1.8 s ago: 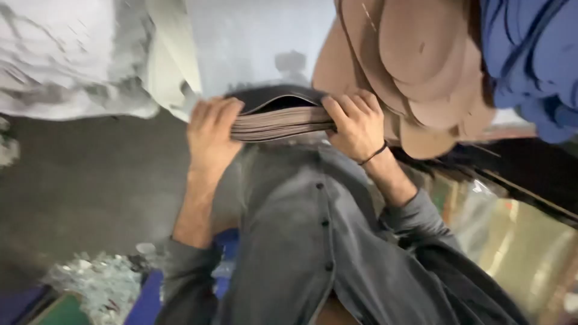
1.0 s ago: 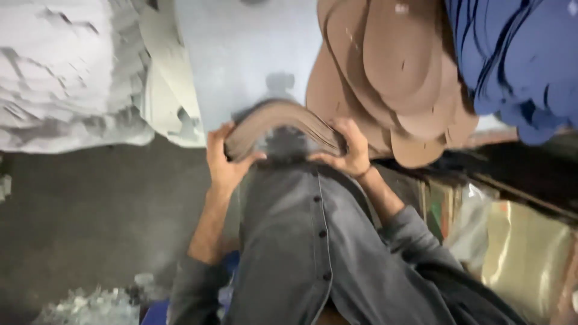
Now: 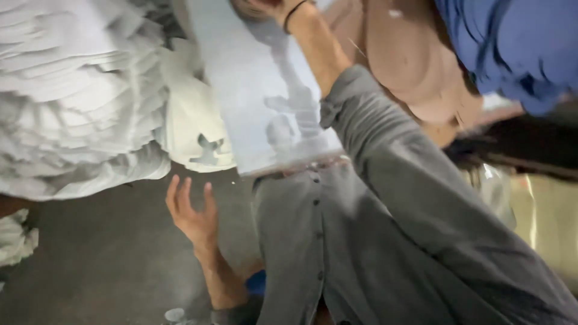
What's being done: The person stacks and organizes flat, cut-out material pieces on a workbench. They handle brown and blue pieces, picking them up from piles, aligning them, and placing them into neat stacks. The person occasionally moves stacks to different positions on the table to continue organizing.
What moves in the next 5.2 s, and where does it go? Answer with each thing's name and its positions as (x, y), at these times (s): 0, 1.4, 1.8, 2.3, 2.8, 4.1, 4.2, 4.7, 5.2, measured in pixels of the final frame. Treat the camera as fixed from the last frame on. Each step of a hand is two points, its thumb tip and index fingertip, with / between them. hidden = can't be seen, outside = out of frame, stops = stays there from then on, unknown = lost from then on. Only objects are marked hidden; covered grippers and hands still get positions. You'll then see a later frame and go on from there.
stack of brown insoles: (402, 45) (425, 74) (434, 82) (402, 98) (379, 154) (314, 146) (308, 140) (313, 138) (309, 141)
left hand: (210, 184)/(189, 179) (379, 68)/(357, 67) (388, 92)/(369, 79) (341, 134)/(330, 108) (320, 165)/(325, 141) (278, 165)/(236, 141) (275, 163)/(242, 133) (277, 164)/(273, 136) (278, 163)/(252, 140)

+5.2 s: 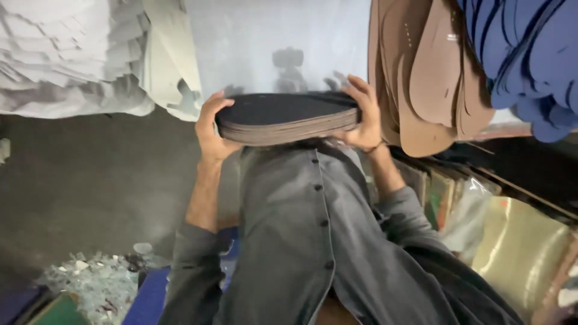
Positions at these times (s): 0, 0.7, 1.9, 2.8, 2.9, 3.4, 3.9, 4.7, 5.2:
stack of brown insoles: (287, 118) (269, 32) outside outside outside outside outside outside outside
left hand: (251, 133)/(225, 102) (177, 54)/(119, 22) (373, 79)/(368, 79) (274, 21)/(267, 14) (267, 10)/(260, 2) outside outside outside unknown
right hand: (329, 140)/(343, 100) (321, 76)/(333, 54) (429, 168)/(446, 158) (364, 138)/(367, 125) (355, 137)/(359, 121) (324, 144)/(332, 129) outside outside outside

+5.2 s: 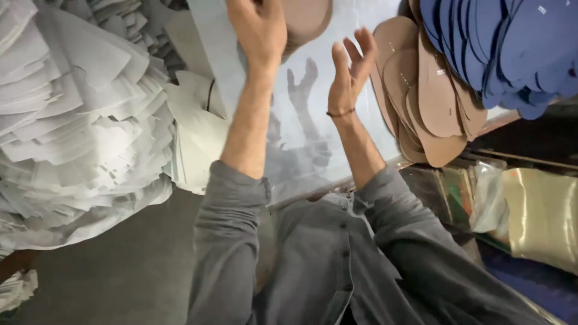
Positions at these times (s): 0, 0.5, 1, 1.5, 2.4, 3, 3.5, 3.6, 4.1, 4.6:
stack of brown insoles: (263, 24) (292, 20) (230, 8) (230, 8) hidden hidden hidden hidden hidden hidden
thick stack of brown insoles: (424, 90) (424, 90) (424, 90) (424, 90) (438, 110) (359, 148) (370, 147) (373, 150) (376, 176) (375, 169)
right hand: (337, 49)/(364, 29) outside (350, 51)/(361, 21) (473, 109)/(486, 110) (458, 122)/(462, 112) (417, 135)/(411, 135) (397, 155)/(397, 137) (403, 151)/(401, 134) (467, 126)/(483, 97) (462, 125)/(459, 107)

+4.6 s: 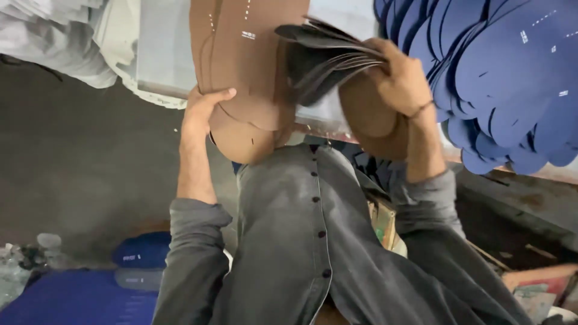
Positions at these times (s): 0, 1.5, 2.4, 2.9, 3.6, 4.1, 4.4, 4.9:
thick stack of brown insoles: (253, 72) (294, 66) (300, 91) (295, 107) (301, 63) (319, 86) (303, 100) (309, 103)
left hand: (232, 94)/(223, 80) (271, 74)/(283, 43) (275, 104)/(283, 64) (258, 116)/(215, 71) (286, 73)/(290, 37) (279, 84)/(287, 49) (261, 103)/(260, 70) (277, 112)/(246, 52)
right hand: (367, 70)/(370, 42) (317, 81)/(311, 50) (332, 108)/(333, 68) (352, 140)/(389, 102) (330, 102)/(352, 55) (343, 99)/(365, 59) (340, 128)/(349, 91) (336, 131)/(365, 82)

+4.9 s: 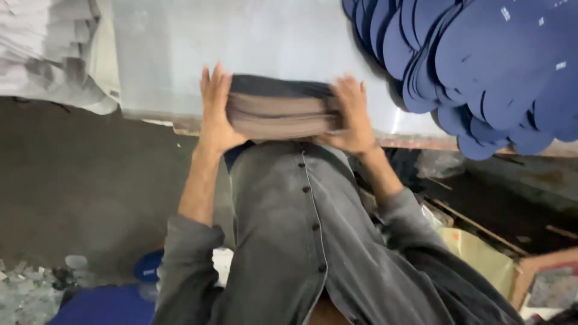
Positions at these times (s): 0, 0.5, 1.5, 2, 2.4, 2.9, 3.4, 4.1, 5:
thick stack of brown insoles: (284, 108) (281, 96) (274, 84) outside outside outside outside outside hidden
stack of blue insoles: hidden hidden hidden hidden hidden hidden hidden outside (267, 93)
left hand: (255, 119)/(213, 66) (247, 104)/(243, 71) (225, 97)/(221, 57) unknown
right hand: (317, 132)/(337, 80) (328, 104)/(322, 75) (326, 102)/(335, 67) outside outside outside (264, 51)/(279, 27) (379, 35)/(389, 14) (296, 101)/(300, 90)

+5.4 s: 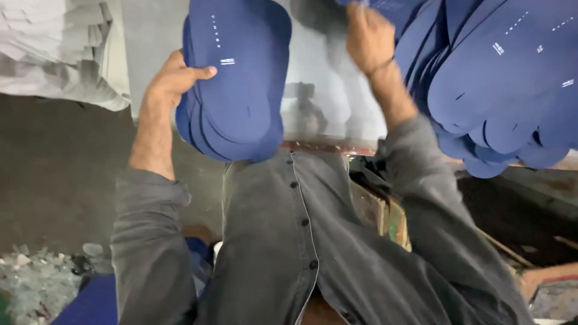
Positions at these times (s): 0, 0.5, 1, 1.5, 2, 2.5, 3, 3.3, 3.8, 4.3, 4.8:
stack of blue insoles: (235, 79) (273, 76) (256, 70) (272, 91) (272, 82) (268, 90) (273, 91) (270, 49) outside outside outside
left hand: (216, 69)/(214, 58) (260, 87)/(275, 53) (264, 78)/(272, 64) (257, 98)/(269, 83) (240, 98)/(218, 62) (222, 97)/(227, 74) (237, 98)/(226, 80) (217, 46)/(192, 15) (172, 133)/(155, 120) (247, 105)/(239, 83) (379, 28)/(367, 37)
right hand: (351, 35)/(343, 19) (290, 92)/(287, 64) (328, 106)/(319, 74) (325, 121)/(318, 94) (320, 102)/(327, 73) (322, 108)/(316, 94) (322, 117)/(330, 99) (310, 96)/(324, 86) outside (341, 80)/(366, 55) (413, 100)/(427, 71)

